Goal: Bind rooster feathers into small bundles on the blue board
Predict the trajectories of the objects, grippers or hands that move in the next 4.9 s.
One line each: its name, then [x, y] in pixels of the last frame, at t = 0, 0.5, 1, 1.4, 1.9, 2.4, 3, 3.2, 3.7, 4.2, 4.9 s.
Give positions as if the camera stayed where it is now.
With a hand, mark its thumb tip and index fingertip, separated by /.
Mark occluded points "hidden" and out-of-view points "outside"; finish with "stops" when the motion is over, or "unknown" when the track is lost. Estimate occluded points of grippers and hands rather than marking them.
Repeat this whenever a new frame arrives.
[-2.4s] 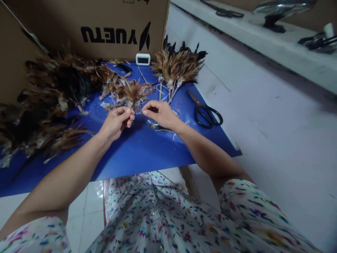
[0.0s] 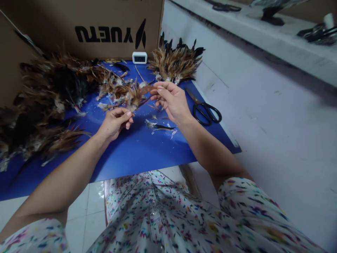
small brown feather bundle: [135, 98] [114, 85] [91, 76] [93, 80] [97, 80] [95, 80] [119, 91] [128, 97] [146, 119] [147, 122] [148, 123]
left hand: [136, 114]/[130, 116] [120, 100]/[117, 106] [99, 92]/[99, 95] [101, 91]/[101, 97] [105, 92]/[103, 98] [103, 92]/[102, 97] [122, 105]/[118, 109] [128, 111]/[125, 114] [137, 122]/[134, 126] stops
right hand: [152, 83]/[153, 87] [143, 109]/[143, 106] [123, 121]/[126, 119] [137, 118]/[137, 120] [132, 119]/[126, 120] [114, 126]/[116, 128] [144, 109]/[141, 107] [147, 104]/[147, 100] [151, 94]/[153, 95] [139, 118]/[141, 116] [140, 123]/[140, 120]

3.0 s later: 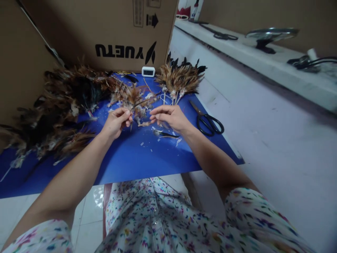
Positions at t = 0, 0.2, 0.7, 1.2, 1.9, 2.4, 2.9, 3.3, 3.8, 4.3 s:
small brown feather bundle: [133, 100] [141, 106] [155, 126] [156, 129] [157, 130] [157, 129] [148, 113] [146, 109] [142, 106] [142, 105]
left hand: [134, 112]/[130, 115] [140, 118]/[136, 120] [146, 128]/[143, 132] [148, 131]/[144, 134] [147, 130]/[144, 133] [149, 131]/[144, 134] [144, 123]/[140, 125] [143, 121]/[138, 122] [141, 118]/[136, 119] [145, 119]/[137, 121]
right hand: [154, 117]/[151, 115] [158, 113]/[156, 109] [162, 104]/[162, 105] [150, 124]/[151, 123] [150, 129]/[149, 126] [151, 130]/[149, 127] [183, 107]/[180, 106] [182, 110]/[181, 108] [181, 105]/[180, 106] [160, 113]/[160, 111]

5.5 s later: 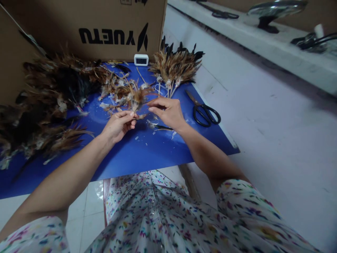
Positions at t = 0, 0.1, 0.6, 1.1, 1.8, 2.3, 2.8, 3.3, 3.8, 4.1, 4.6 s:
small brown feather bundle: [136, 100] [136, 100] [140, 100] [147, 117] [142, 115] [144, 105] [144, 119] [149, 112] [144, 105] [142, 101] [144, 101]
left hand: [138, 115]/[134, 116] [138, 115]/[134, 116] [135, 113]/[134, 117] [139, 118]/[139, 122] [138, 120]/[142, 123] [135, 112]/[135, 119] [139, 121]/[141, 125] [143, 120]/[139, 123] [142, 117]/[138, 121] [140, 118]/[140, 125] [138, 119]/[139, 116]
right hand: [148, 108]/[146, 107] [150, 107]/[147, 106] [147, 119]/[144, 122] [134, 108]/[135, 109] [145, 113]/[140, 116] [137, 117]/[140, 120] [143, 116]/[142, 119] [138, 121]/[147, 121] [138, 116]/[144, 117] [140, 116]/[144, 117] [143, 115]/[149, 116]

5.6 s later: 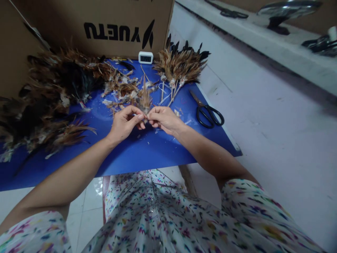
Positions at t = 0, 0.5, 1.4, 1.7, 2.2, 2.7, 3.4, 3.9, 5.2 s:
small brown feather bundle: [145, 103] [143, 104] [145, 114] [145, 114] [142, 111] [141, 110] [141, 109] [143, 110] [145, 117]

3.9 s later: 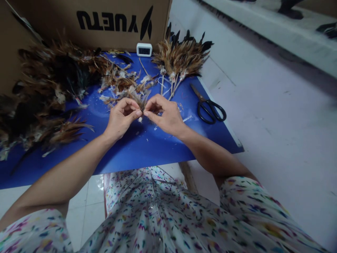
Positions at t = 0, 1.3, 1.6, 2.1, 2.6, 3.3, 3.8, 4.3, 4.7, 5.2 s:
small brown feather bundle: [141, 106] [143, 113] [143, 116] [143, 118] [143, 116] [143, 113] [142, 111] [142, 108] [143, 109] [141, 105]
right hand: [144, 112]/[146, 111] [144, 113]/[146, 113] [146, 114]/[145, 120] [147, 120]/[142, 127] [148, 116]/[148, 121] [145, 115]/[150, 113] [144, 114]/[149, 111] [142, 114]/[148, 107] [142, 112]/[149, 107] [146, 108]/[148, 102]

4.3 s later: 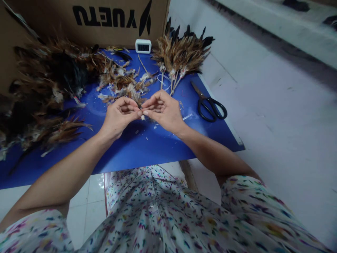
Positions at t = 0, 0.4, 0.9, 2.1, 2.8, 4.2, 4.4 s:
small brown feather bundle: [141, 106] [142, 108] [140, 104] [145, 119] [150, 124] [141, 115] [142, 114]
right hand: [141, 112]/[147, 105] [142, 110]/[149, 106] [145, 106]/[147, 100] [143, 107]/[145, 110] stops

